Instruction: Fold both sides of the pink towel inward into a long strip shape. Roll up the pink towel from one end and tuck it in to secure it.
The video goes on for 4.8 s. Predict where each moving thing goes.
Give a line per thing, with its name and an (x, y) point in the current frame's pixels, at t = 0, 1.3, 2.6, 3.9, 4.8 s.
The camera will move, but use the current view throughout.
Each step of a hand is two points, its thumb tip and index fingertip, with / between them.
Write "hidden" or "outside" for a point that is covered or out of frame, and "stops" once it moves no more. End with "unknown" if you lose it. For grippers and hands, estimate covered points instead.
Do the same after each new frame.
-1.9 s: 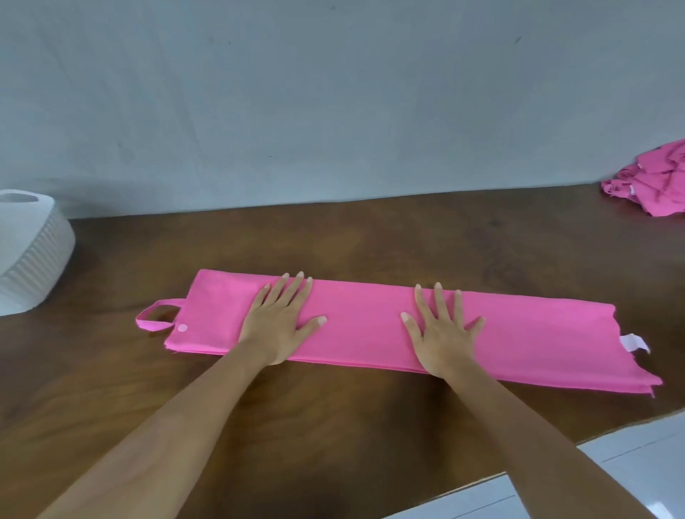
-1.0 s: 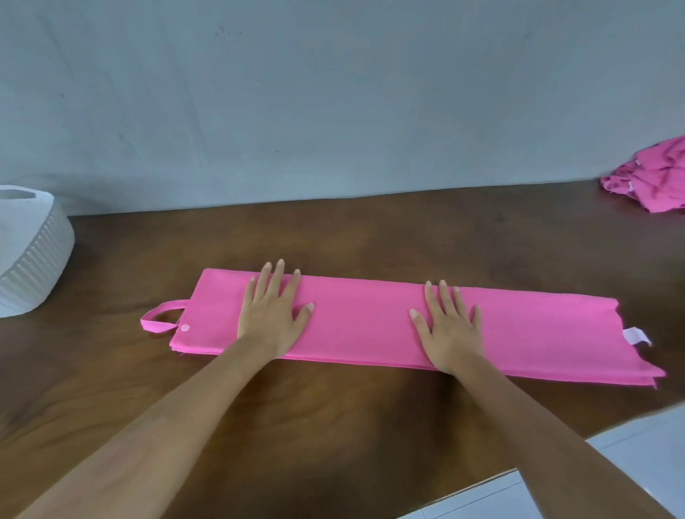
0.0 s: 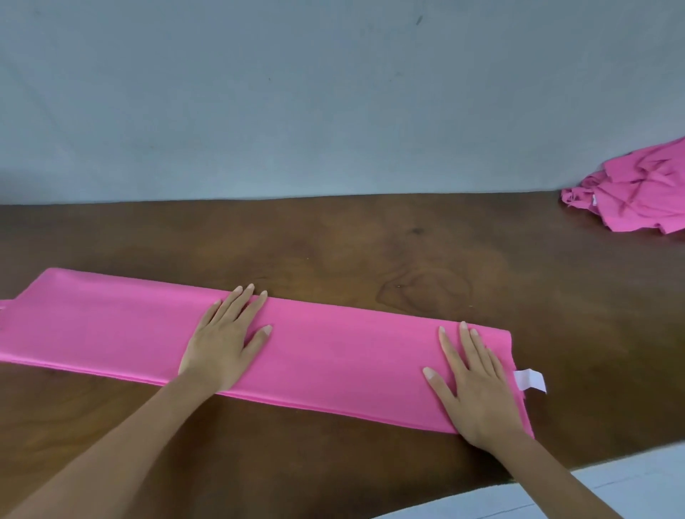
left hand: (266, 325)/(261, 290) (272, 456)/(233, 434) (538, 390)/(522, 395) (511, 386)/(508, 391) (520, 399)/(521, 418)
right hand: (431, 371)/(449, 326) (464, 377)/(478, 332) (551, 362)/(537, 376) (517, 378)/(503, 373) (513, 379)/(510, 386)

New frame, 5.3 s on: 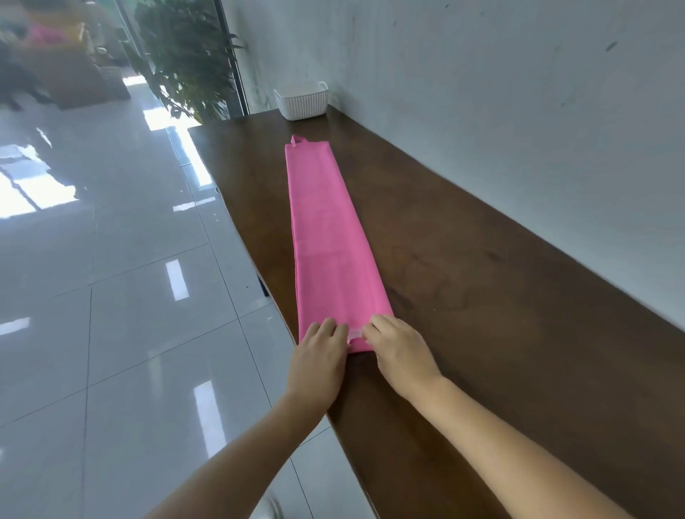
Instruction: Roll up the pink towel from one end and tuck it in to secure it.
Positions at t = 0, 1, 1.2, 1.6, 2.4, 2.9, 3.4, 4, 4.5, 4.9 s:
left hand: (341, 351)/(339, 349) (343, 338)/(340, 342) (342, 327)/(337, 333) (340, 326)/(334, 330) (336, 301)/(328, 303) (334, 328)/(330, 313) (323, 297)/(325, 299) (332, 293)/(322, 294) (323, 280)/(312, 290) (306, 283)/(301, 285)
right hand: (380, 350)/(370, 344) (367, 335)/(369, 337) (367, 325)/(367, 327) (363, 319)/(373, 319) (361, 310)/(366, 308) (356, 301)/(363, 299) (354, 301)/(362, 299) (355, 279)/(364, 281) (346, 283)/(358, 282) (334, 289)/(341, 285)

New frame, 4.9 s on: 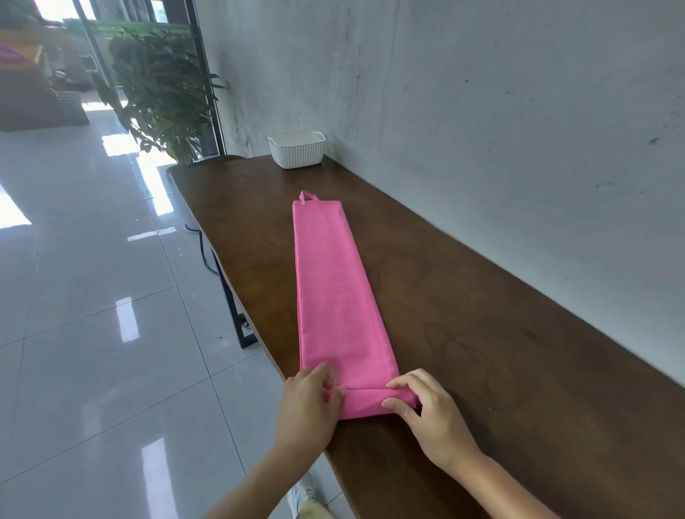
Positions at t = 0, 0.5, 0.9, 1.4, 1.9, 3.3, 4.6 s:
pink towel with hanging loop: (339, 308) (336, 303) (335, 301) (335, 302) (333, 295) (332, 309) (333, 319)
left hand: (342, 383)/(339, 389) (347, 389)/(341, 378) (336, 373)/(329, 379) (335, 368)/(324, 367) (339, 372)/(334, 366) (337, 375)/(324, 373) (324, 365)/(317, 373)
right hand: (385, 398)/(386, 386) (375, 366)/(388, 368) (384, 388)/(389, 362) (381, 365)/(386, 367) (377, 353)/(380, 349) (368, 368)/(367, 351) (369, 385)/(372, 348)

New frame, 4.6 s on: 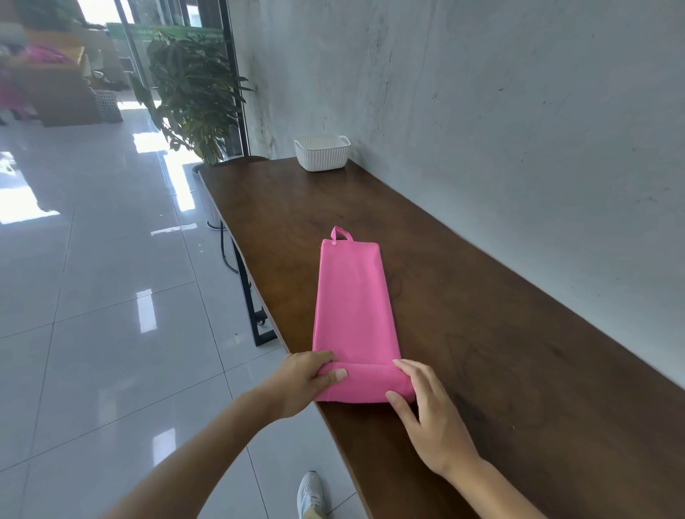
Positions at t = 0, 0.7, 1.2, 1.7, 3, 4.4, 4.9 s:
pink towel with hanging loop: (356, 323) (355, 317) (357, 328) (359, 341) (364, 364) (369, 373) (371, 370)
left hand: (345, 370)/(337, 377) (351, 384)/(339, 338) (347, 380)/(342, 359) (345, 367)/(343, 362) (351, 375)/(351, 377) (350, 379)/(351, 363) (351, 351)/(348, 329)
right hand: (391, 393)/(394, 355) (384, 338)/(391, 336) (388, 377)/(392, 345) (388, 370)/(392, 368) (399, 394)/(403, 365) (398, 380)/(405, 352) (398, 353)/(401, 344)

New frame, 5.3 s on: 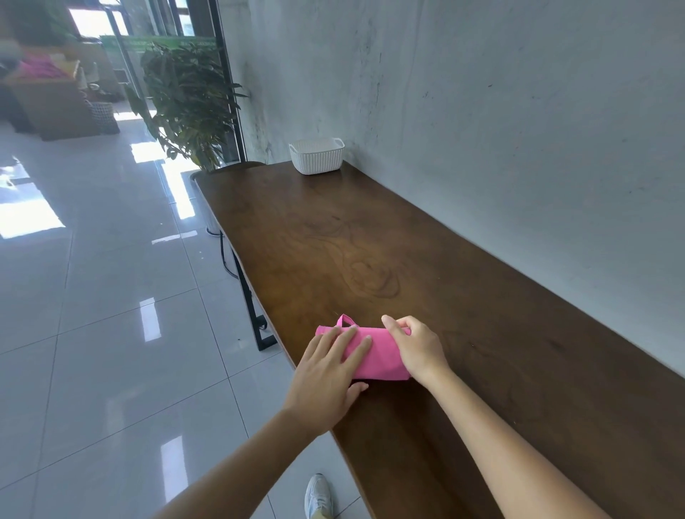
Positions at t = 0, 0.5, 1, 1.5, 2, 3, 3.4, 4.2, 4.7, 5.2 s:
pink towel with hanging loop: (369, 353) (374, 343) (376, 353) (359, 358) (349, 358) (313, 369) (292, 349) (268, 265) (245, 249) (209, 221)
left hand: (369, 383)/(365, 341) (365, 360)/(364, 319) (390, 377)/(368, 314) (384, 358)/(351, 308) (368, 324)/(334, 296) (318, 329)/(296, 307) (294, 306)/(286, 288) (261, 248)/(265, 230) (224, 247)/(241, 226) (177, 216)/(195, 198)
right hand: (388, 314)/(392, 328) (380, 346)/(399, 313) (373, 334)/(396, 316) (401, 299)/(382, 309) (387, 384)/(384, 376) (357, 342)/(352, 325) (288, 309)/(319, 285) (272, 222)/(287, 222) (236, 206)/(252, 206) (191, 192)/(204, 182)

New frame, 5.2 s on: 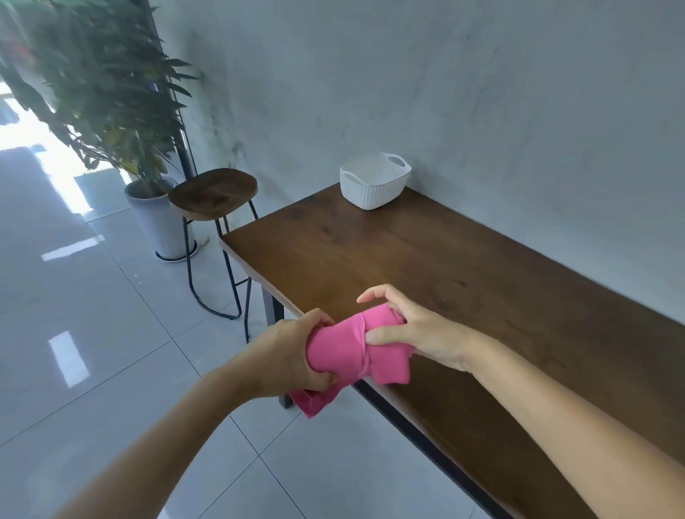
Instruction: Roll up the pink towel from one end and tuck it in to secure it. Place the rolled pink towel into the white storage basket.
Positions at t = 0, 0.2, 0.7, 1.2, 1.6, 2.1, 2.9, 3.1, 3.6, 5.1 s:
pink towel with hanging loop: (348, 352) (327, 319) (316, 249) (336, 184) (369, 143) (375, 167) (378, 179) (363, 176) (363, 176) hidden
left hand: (338, 383)/(338, 329) (318, 343)/(313, 299) (320, 254)/(301, 231) (340, 183)/(322, 165) (370, 142)/(354, 129) (369, 165)/(359, 155) (379, 173)/(369, 159) (396, 168)/(386, 160) (445, 272)/(437, 269) outside
right hand: (364, 339)/(359, 304) (354, 325)/(349, 271) (390, 258)/(393, 255) (398, 265)/(407, 258) (398, 264)/(406, 256) (397, 262)/(406, 253) (399, 260)/(408, 252) (402, 261)/(414, 254) (475, 353)/(479, 348) outside

